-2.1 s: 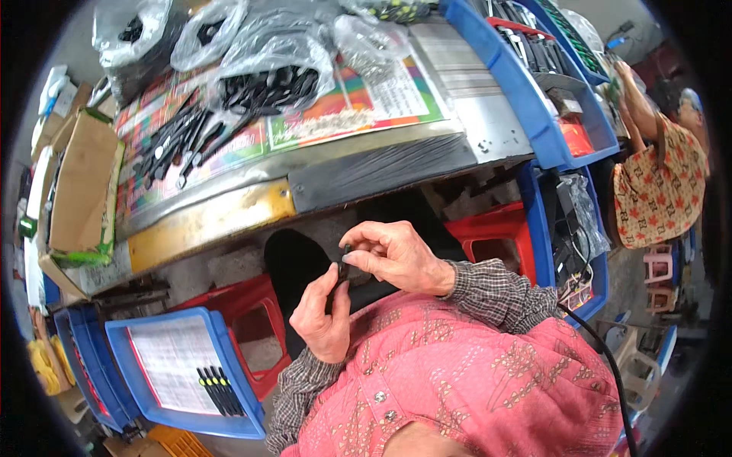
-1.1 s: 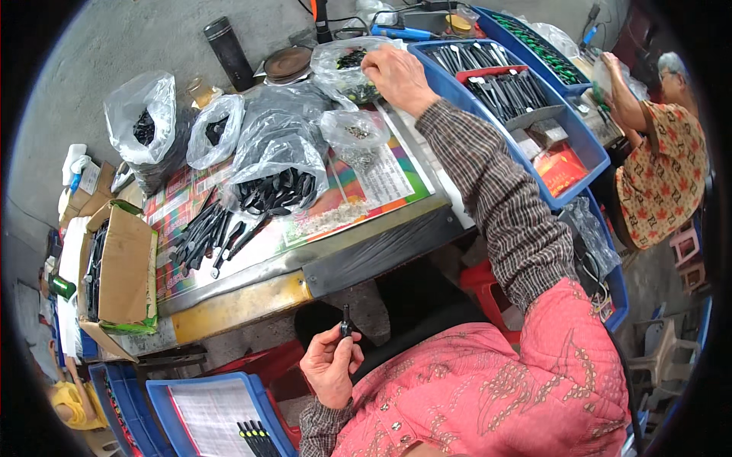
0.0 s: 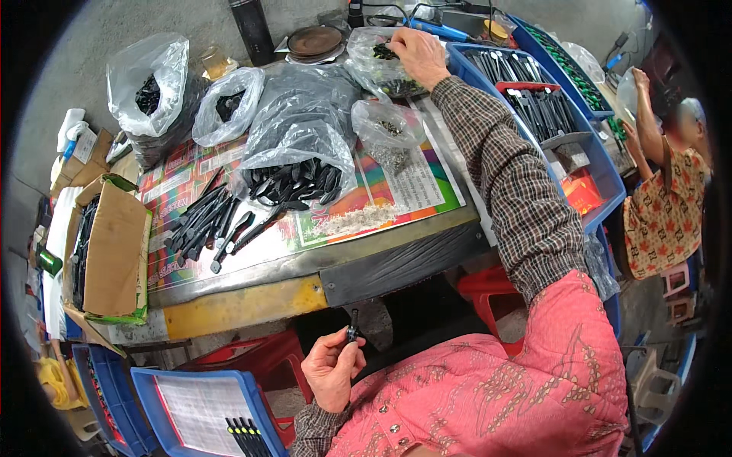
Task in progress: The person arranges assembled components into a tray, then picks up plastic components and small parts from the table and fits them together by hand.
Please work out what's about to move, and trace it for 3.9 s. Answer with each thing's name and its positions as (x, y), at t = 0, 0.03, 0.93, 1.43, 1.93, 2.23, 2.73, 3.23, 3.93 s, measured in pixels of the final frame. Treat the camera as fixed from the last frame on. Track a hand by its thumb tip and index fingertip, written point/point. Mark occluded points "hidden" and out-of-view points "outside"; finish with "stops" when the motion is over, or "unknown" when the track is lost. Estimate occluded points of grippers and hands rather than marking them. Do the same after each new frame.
black plastic handle assembly: (352, 331) (353, 331) (349, 344) (355, 343) (351, 333) (353, 330) (350, 336) (364, 334) (367, 335)
small round black cap: hidden hidden (402, 241) (386, 314) hidden hidden hidden hidden (383, 328)
left hand: (351, 345)/(348, 333) (351, 345)/(348, 334) (349, 357)/(346, 345) (353, 354)/(348, 341) (350, 347)/(344, 337) (352, 345)/(347, 336) (351, 350)/(345, 339) (364, 349)/(359, 334) (366, 348)/(361, 334)
right hand: (388, 46)/(396, 46) (389, 44)/(397, 44) (408, 239)/(403, 234) (394, 316)/(381, 305) (380, 332)/(379, 321) (378, 340)/(377, 330) (380, 346)/(377, 335) (383, 337)/(379, 327) (387, 339)/(379, 321)

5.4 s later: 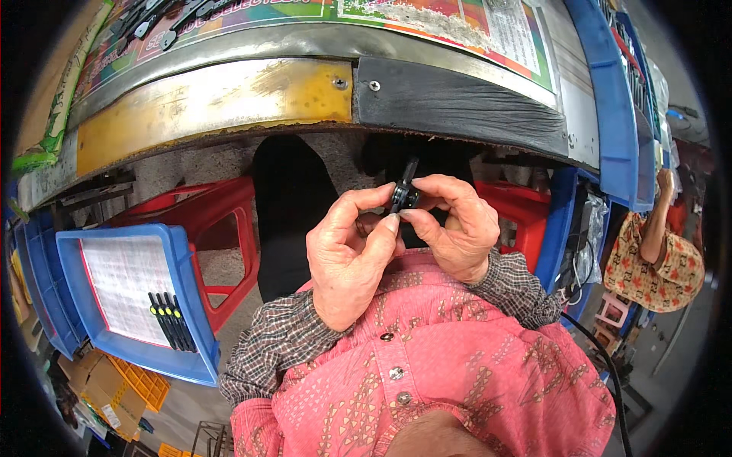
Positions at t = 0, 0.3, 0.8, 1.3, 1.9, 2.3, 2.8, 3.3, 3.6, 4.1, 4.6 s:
right hand: (403, 211)/(419, 182) (404, 210)/(422, 179) (402, 212)/(420, 182) (402, 214)/(419, 183) (400, 213)/(419, 186) (394, 209)/(411, 185) (391, 206)/(407, 180) (393, 201)/(412, 193) (398, 195)/(412, 195) (392, 203)/(411, 200) (403, 192)/(419, 196)

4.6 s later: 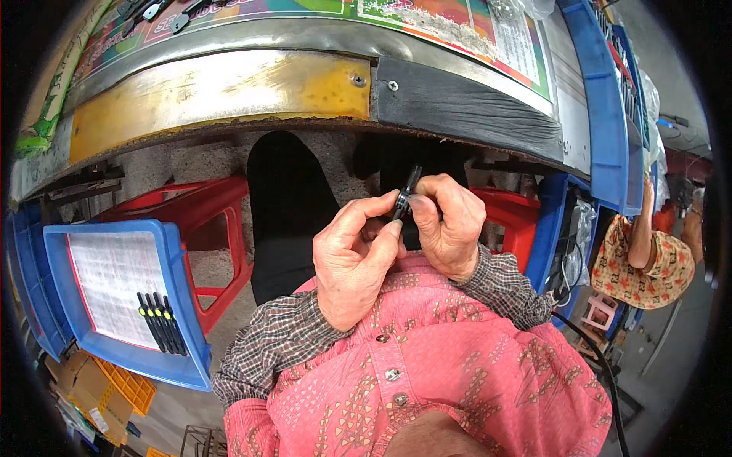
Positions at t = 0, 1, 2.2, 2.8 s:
right hand: (408, 192)/(422, 197) (415, 198)/(425, 185) (405, 215)/(415, 193) (398, 220)/(409, 194)

